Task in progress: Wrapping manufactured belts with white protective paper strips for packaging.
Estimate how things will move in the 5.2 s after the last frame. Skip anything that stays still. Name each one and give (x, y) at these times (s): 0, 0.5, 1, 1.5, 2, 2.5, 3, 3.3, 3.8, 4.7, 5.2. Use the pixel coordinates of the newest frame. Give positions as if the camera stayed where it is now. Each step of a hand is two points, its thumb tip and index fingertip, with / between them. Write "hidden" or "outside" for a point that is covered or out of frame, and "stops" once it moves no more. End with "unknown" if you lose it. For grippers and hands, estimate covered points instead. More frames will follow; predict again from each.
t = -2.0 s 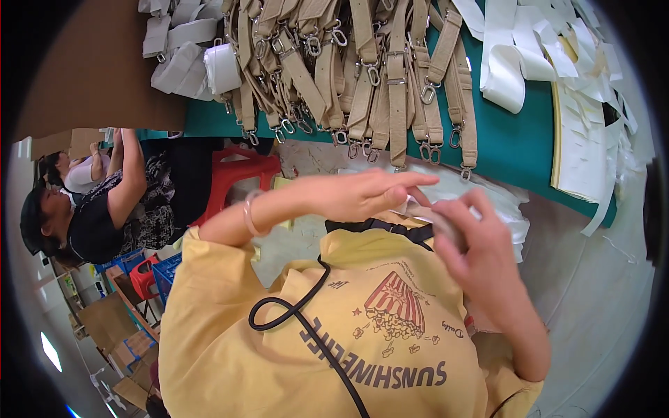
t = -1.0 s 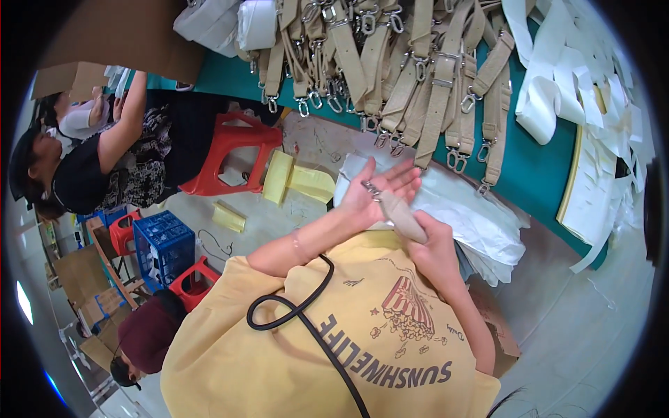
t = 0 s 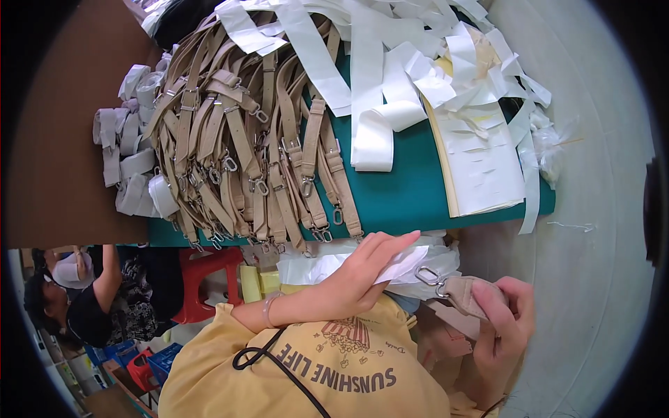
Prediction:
tan strap with metal clasps: (463, 295) (439, 283) (416, 265) (403, 284) (386, 275) (401, 290) (387, 297) (377, 287) (371, 274) (375, 299) (361, 271)
white paper sleeve: (402, 263) (399, 266) (333, 265) (346, 270) (343, 262) (345, 283) (350, 289) (350, 291) (349, 274) (346, 300) (325, 288)
left hand: (384, 272)/(419, 234) (389, 281)/(421, 237) (399, 271)/(420, 241) (347, 279)/(345, 258) (336, 276)/(347, 252) (340, 289)/(357, 260) (338, 296)/(360, 263) (357, 311)/(369, 268) (357, 292)/(367, 254) (372, 277)/(369, 289) (323, 293)/(342, 253)
right hand: (485, 308)/(480, 287) (464, 294)/(451, 269) (427, 273)/(418, 269) (413, 287)/(409, 278) (410, 281)/(395, 267) (427, 302)/(402, 279) (414, 307)/(389, 286) (404, 298)/(385, 284) (389, 286)/(382, 266) (377, 306)/(365, 288) (379, 287)/(386, 260)

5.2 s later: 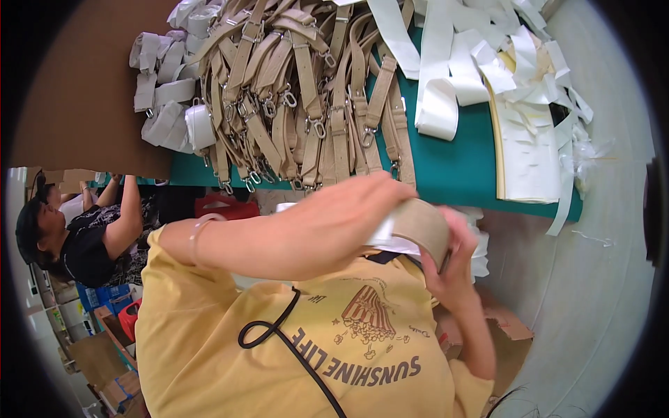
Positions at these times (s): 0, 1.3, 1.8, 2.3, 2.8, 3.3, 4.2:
tan strap with metal clasps: (421, 225) (431, 246) (397, 236) (427, 227) (410, 211) (429, 238) (391, 258)
white paper sleeve: (385, 236) (389, 251) (337, 245) (272, 235) (204, 221) (357, 227) hidden
left hand: (379, 243)/(411, 199) (388, 264)/(396, 241) (366, 246)/(373, 238) (371, 237)/(381, 243) (312, 213)/(324, 208) (346, 249)/(359, 239) (330, 244)/(337, 237)
right hand: (428, 249)/(449, 216) (474, 274)/(465, 257) (438, 263)/(436, 254) (468, 228)/(477, 232) (461, 260)/(460, 227) (494, 259)/(478, 252) (469, 299)/(429, 264)

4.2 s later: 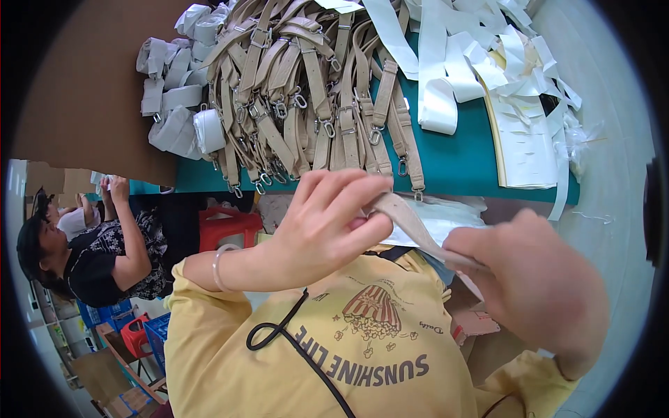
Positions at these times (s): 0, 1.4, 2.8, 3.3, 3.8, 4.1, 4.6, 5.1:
tan strap with metal clasps: (420, 232) (378, 241) (474, 279) (491, 254) (458, 221) (439, 226) (474, 202) (474, 194)
white paper sleeve: hidden (298, 268) (396, 257) (427, 232) (419, 231) (414, 232) (409, 208) (431, 210)
left hand: (358, 228)/(367, 218) (294, 296)/(277, 237) (439, 229)/(431, 243) (415, 253)/(427, 197) (416, 256)/(432, 207) (416, 255)/(434, 202) (405, 238)/(420, 169) (419, 228)/(435, 176)
right hand: (495, 260)/(457, 232) (349, 239)/(343, 211) (514, 311)/(490, 276) (525, 278)/(523, 244) (492, 249)/(473, 222) (475, 239)/(459, 217) (519, 222)/(497, 201) (481, 196)/(483, 182)

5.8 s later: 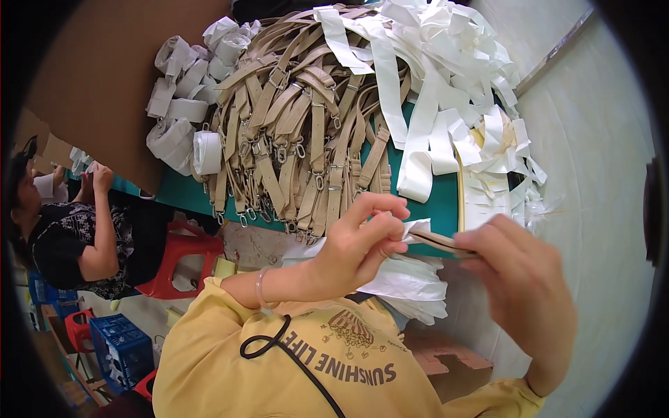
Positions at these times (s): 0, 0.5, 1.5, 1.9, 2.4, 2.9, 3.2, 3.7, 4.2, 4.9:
white paper sleeve: (416, 232) (469, 278) (413, 268) hidden hidden hidden hidden hidden hidden hidden
tan strap with metal clasps: (384, 178) (384, 178) (384, 178) (384, 178) (384, 178) (388, 161) (408, 170) (408, 204) (435, 232) (470, 273)
white paper sleeve: (388, 86) (388, 86) (388, 86) (389, 81) (394, 71) (398, 68) (396, 64) (412, 79) (411, 52) (432, 129)
left hand: (403, 245)/(394, 238) (453, 313)/(444, 284) (490, 199)/(495, 188) (484, 202)/(482, 200) (407, 134)/(407, 124) (401, 132)/(396, 119) (402, 132)/(398, 123) (401, 141)/(396, 134) (388, 105)/(365, 92) (430, 218)/(429, 214)
right hand: (471, 264)/(476, 252) (477, 272)/(475, 268) (433, 152)/(435, 150) (391, 113)/(401, 118) (414, 109)/(412, 123) (376, 194)/(371, 185) (404, 244)/(407, 241) (405, 244)/(406, 236) (393, 198)/(413, 186) (482, 290)/(474, 288)

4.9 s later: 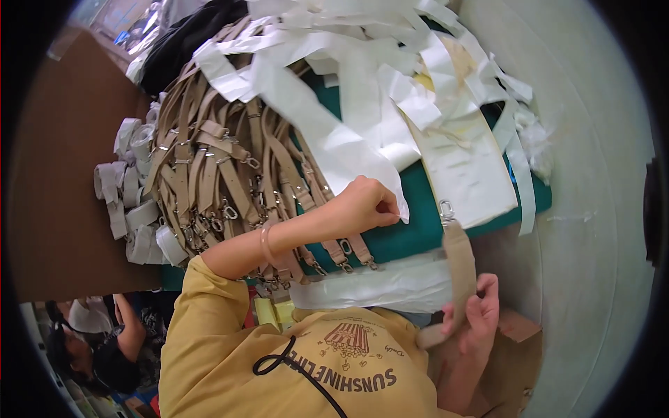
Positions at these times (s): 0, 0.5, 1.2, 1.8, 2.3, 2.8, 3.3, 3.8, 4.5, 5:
tan strap with metal clasps: (460, 272) (469, 273) (461, 262) (458, 260) (453, 257) (486, 282) (402, 373) hidden hidden (92, 364)
white paper sleeve: (324, 131) (368, 144) (380, 150) (383, 154) (378, 151) (319, 187) (182, 332) outside (161, 381) hidden
left hand: (393, 218)/(392, 213) (426, 219)/(423, 215) (421, 216)/(419, 213) (400, 241)/(426, 225) (406, 230)/(437, 206) (444, 269)/(480, 219) (376, 327)/(409, 288) (200, 405)/(172, 374) (117, 386)/(98, 370) (230, 339)/(196, 284)
right hand: (477, 293)/(472, 287) (461, 290)/(455, 283) (452, 278)/(446, 273) (454, 268)/(447, 269) (452, 253)/(446, 257) (505, 249)/(517, 234) (423, 314)/(484, 303) unknown

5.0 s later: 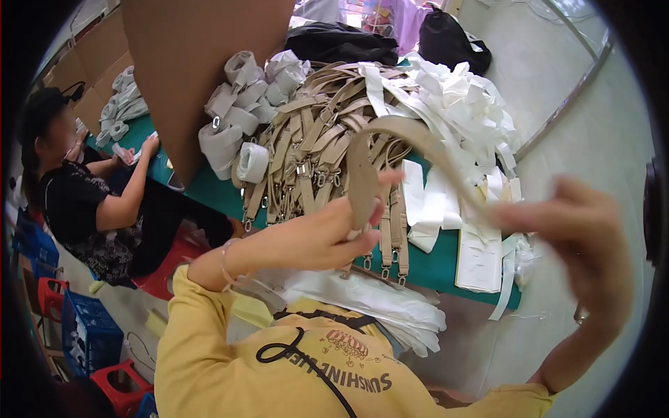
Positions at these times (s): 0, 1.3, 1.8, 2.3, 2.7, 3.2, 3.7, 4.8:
tan strap with metal clasps: (418, 136) (531, 244) (532, 275) (530, 295) (519, 275) (524, 265) (525, 246) (446, 227)
white paper sleeve: hidden (402, 285) (384, 291) (393, 295) (408, 291) (405, 293) (397, 251) (372, 254)
left hand: (373, 241)/(397, 186) (399, 280)/(428, 252) (427, 275)/(421, 288) (439, 286)/(426, 291) (392, 330)/(425, 262) (392, 304)/(413, 272) (404, 268)/(415, 231) (388, 205)/(414, 226)
right hand: (539, 232)/(516, 219) (617, 192)/(605, 160) (624, 272)/(603, 248) (605, 286)/(592, 251) (594, 249)/(575, 244) (595, 266)/(579, 227) (617, 225)/(595, 199) (517, 221)/(469, 204)

